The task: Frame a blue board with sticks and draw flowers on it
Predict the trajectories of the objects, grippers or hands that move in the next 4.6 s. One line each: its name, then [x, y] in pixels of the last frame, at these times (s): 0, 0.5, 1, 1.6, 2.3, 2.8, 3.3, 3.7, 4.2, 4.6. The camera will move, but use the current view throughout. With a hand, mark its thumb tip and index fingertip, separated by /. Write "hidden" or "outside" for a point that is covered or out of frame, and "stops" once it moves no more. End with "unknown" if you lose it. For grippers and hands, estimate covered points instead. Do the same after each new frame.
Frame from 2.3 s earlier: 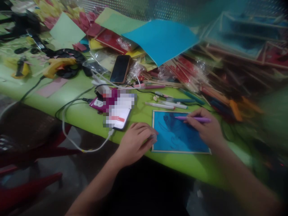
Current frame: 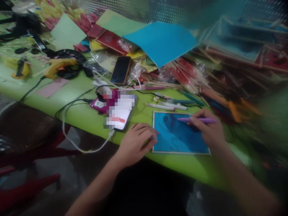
purple pen: [197, 121] [192, 118] stops
right hand: [188, 117]/[192, 119] [184, 115]/[188, 117] stops

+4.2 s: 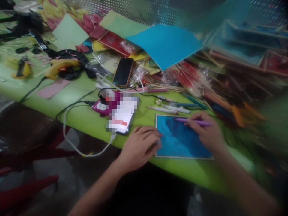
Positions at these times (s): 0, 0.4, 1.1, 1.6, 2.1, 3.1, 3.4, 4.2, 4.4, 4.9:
purple pen: [194, 122] [194, 121] [192, 122] [193, 122] [192, 123] [202, 125] [200, 127] [197, 129] [198, 127] [197, 130]
right hand: [186, 119]/[190, 121] [187, 118]/[190, 120] [184, 119]/[188, 120] [186, 120]/[189, 122] [186, 120]/[189, 122] [194, 121]/[198, 124] [190, 124]/[195, 126] [189, 125]/[192, 128] [190, 123]/[193, 127] [189, 125]/[192, 129]

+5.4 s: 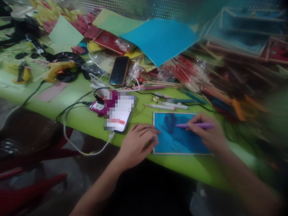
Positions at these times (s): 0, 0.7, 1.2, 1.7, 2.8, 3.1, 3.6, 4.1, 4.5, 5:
purple pen: [195, 126] [193, 129] [194, 127] [196, 123] [203, 120] [203, 132] [195, 139] [197, 139] [195, 140] [194, 141]
right hand: [186, 122]/[190, 126] [184, 127]/[188, 130] [185, 123]/[190, 127] [187, 120]/[191, 124] [196, 119]/[196, 116] [195, 128]/[196, 128] [186, 135]/[188, 138] [188, 135]/[190, 138] [187, 137]/[188, 139] [187, 139]/[188, 139]

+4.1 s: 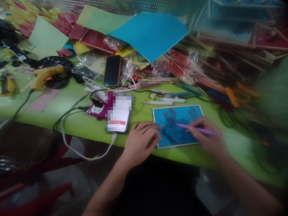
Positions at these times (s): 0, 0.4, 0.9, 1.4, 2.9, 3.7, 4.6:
purple pen: [197, 130] [195, 131] [195, 131] [195, 132] [200, 142] [196, 128] [197, 130]
left hand: [160, 136]/[158, 139] [159, 136]/[158, 139] [159, 136]/[158, 139] [159, 136]/[158, 138] [164, 139]/[170, 135] [161, 143]/[166, 141] [161, 143]/[166, 142]
right hand: [188, 127]/[190, 129] [187, 129]/[188, 130] [187, 130]/[188, 130] [188, 129]/[189, 129] [197, 141]/[195, 138] [189, 126]/[189, 127] [190, 127]/[191, 127]

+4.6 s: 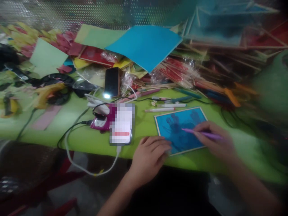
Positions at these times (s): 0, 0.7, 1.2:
purple pen: [202, 134] [197, 148] [197, 148]
left hand: [167, 151]/[172, 149] [164, 147]/[168, 146] [162, 149]/[167, 147]
right hand: [194, 132]/[195, 132] [190, 148]/[192, 146] [189, 150]/[190, 148]

